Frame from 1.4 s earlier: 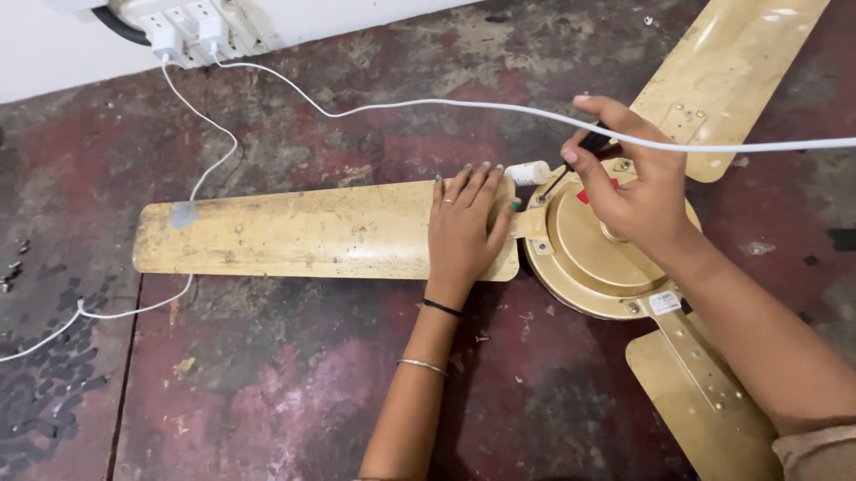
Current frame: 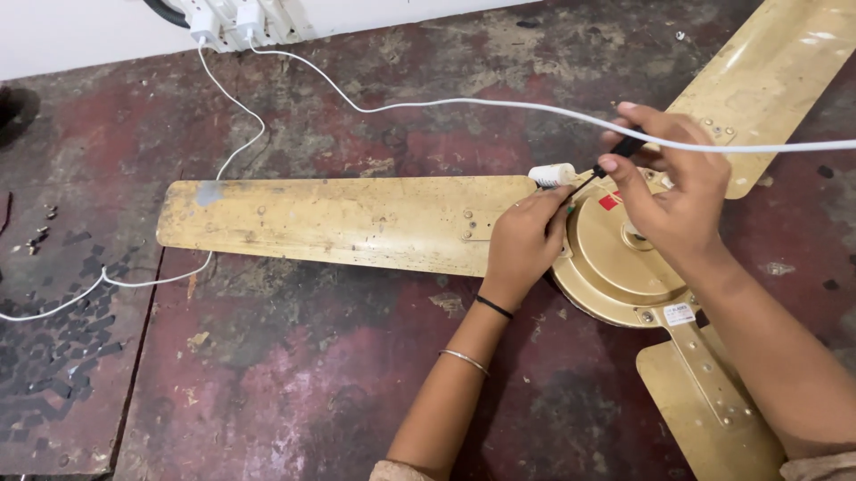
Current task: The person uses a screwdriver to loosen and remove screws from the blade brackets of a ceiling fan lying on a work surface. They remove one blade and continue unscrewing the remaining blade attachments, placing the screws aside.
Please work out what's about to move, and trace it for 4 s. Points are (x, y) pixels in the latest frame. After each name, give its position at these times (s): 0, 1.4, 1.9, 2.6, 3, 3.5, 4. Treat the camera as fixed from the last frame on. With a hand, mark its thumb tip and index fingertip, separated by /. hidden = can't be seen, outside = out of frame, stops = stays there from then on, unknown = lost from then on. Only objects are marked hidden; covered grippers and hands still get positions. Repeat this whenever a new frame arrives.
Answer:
right hand: (608, 150)/(625, 109) (618, 158)/(637, 101) (621, 148)/(636, 101) (616, 154)/(635, 94) (605, 170)/(618, 126) (623, 165)/(641, 107) (615, 154)/(640, 95)

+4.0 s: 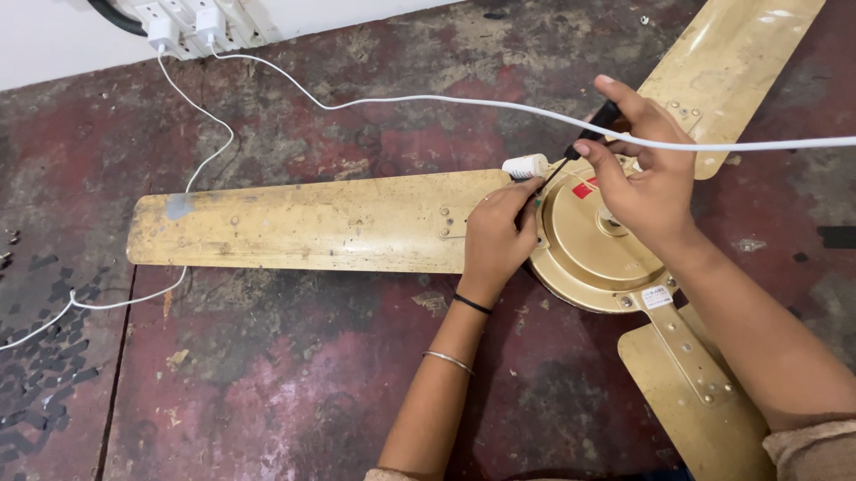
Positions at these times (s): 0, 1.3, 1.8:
right hand: (582, 141)/(602, 81) (585, 141)/(609, 76) (575, 149)/(594, 97)

